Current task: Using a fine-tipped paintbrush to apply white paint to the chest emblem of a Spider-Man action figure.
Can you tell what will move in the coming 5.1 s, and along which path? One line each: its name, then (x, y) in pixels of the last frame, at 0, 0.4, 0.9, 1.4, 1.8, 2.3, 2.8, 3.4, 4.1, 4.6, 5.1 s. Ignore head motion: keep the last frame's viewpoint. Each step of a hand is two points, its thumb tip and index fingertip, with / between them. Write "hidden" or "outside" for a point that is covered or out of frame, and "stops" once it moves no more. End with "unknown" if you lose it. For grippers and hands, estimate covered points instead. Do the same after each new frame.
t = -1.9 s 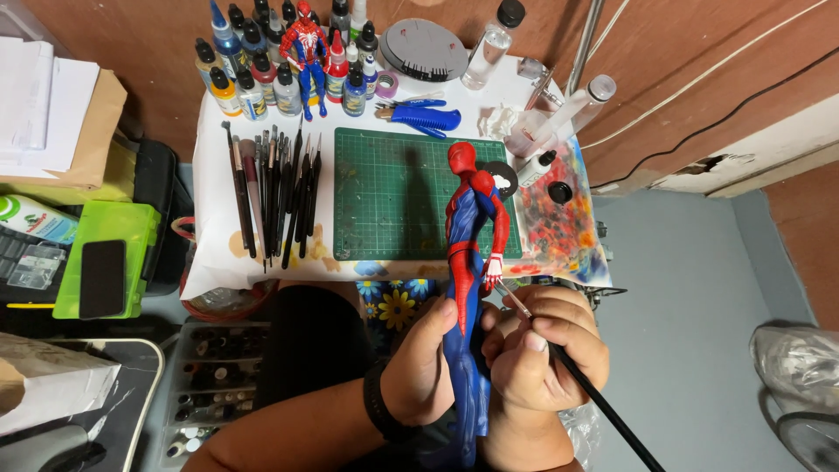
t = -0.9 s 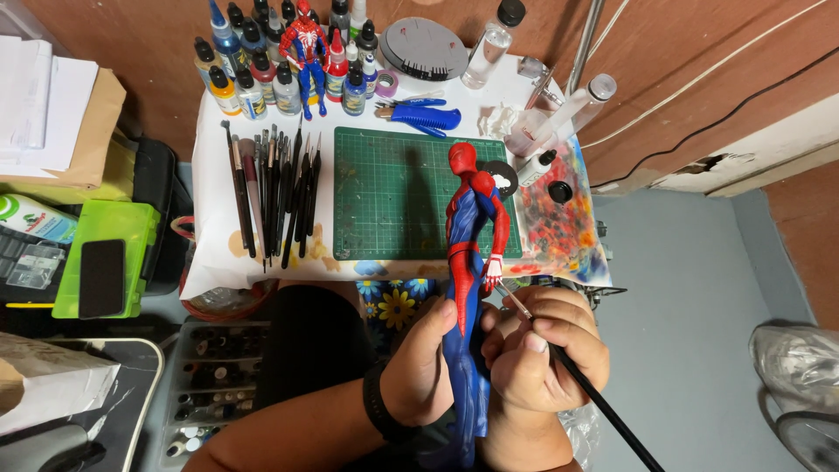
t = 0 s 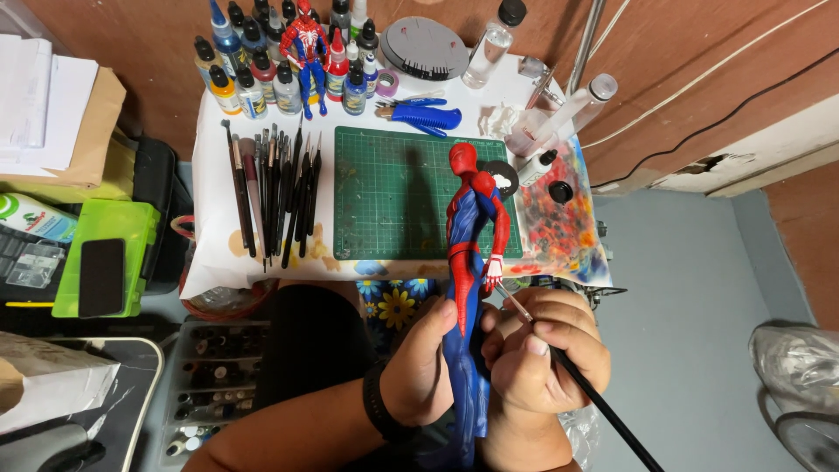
large Spider-Man action figure: (463, 286) (463, 286) (463, 286) (465, 287) (465, 285) (466, 285) (444, 264) (429, 248) (445, 259) (457, 270) (458, 272)
fine-tipped black paintbrush: (579, 376) (579, 377) (580, 377) (582, 377) (584, 377) (586, 378) (617, 287) (560, 209) (589, 349) (587, 371) (580, 367)
left hand: (452, 302)/(490, 332) (452, 303)/(488, 333) (452, 303)/(489, 333) (456, 303)/(490, 333) (456, 300)/(491, 332) (458, 300)/(493, 333) (434, 287)/(465, 267) (412, 265)/(448, 251) (425, 273)/(475, 264) (433, 277)/(477, 296) (436, 281)/(479, 301)
right hand: (538, 336)/(541, 331) (537, 332)/(538, 331) (537, 336)/(540, 333) (540, 332)/(543, 329) (542, 332)/(544, 329) (545, 335)/(548, 332) (588, 256)/(576, 248) (534, 197)/(534, 191) (552, 321)/(555, 309) (548, 327)/(554, 325) (538, 319)/(546, 318)

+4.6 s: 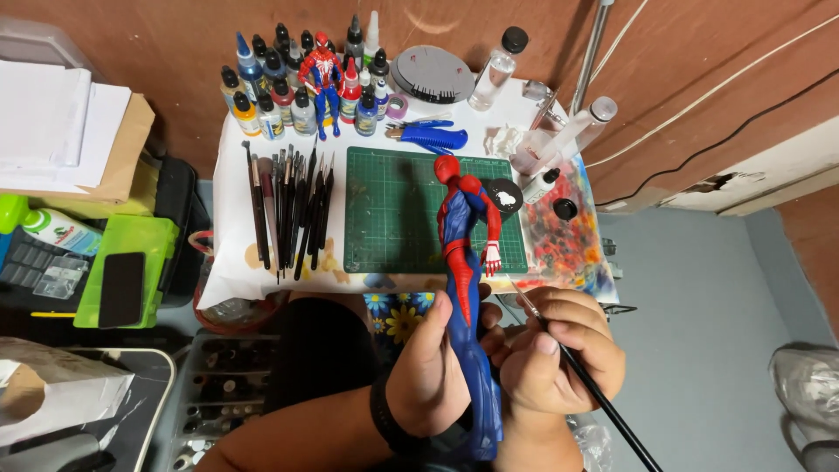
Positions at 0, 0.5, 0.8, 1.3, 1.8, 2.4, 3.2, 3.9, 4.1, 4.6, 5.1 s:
fine-tipped black paintbrush: (587, 380) (582, 376) (606, 383) (591, 384) stops
left hand: (440, 290)/(483, 308) (443, 294)/(485, 313) (449, 303)/(485, 328) (453, 307)/(476, 315) (452, 308)/(475, 313) (451, 307)/(478, 313) (452, 306)/(478, 314) (454, 307)/(479, 309) (453, 305)/(479, 313) stops
right hand: (549, 336)/(556, 336) (540, 329)/(549, 329) (582, 352)/(576, 340) (569, 355)/(560, 340) (562, 349)/(555, 336) (561, 346)/(553, 336) (563, 344)/(556, 335) stops

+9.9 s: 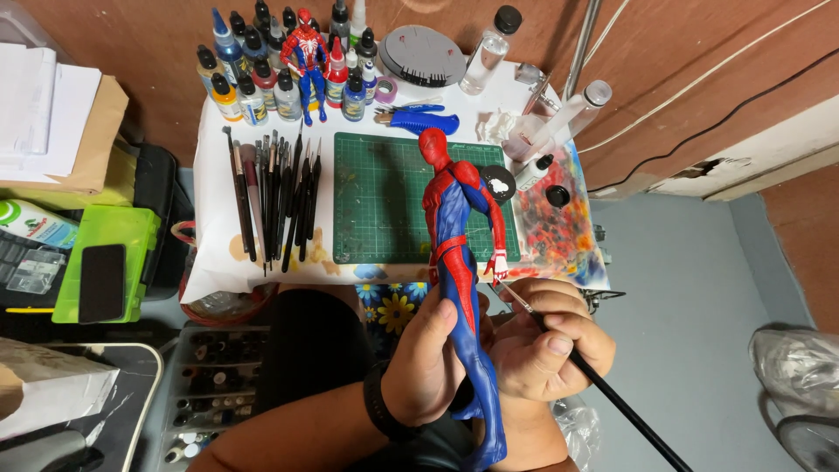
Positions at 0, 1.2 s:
large Spider-Man action figure: (456, 281) (424, 239)
fine-tipped black paintbrush: (594, 375) (613, 341)
left hand: (449, 301)/(473, 294) (449, 287)/(427, 231)
right hand: (562, 339)/(552, 326) (605, 320)/(605, 303)

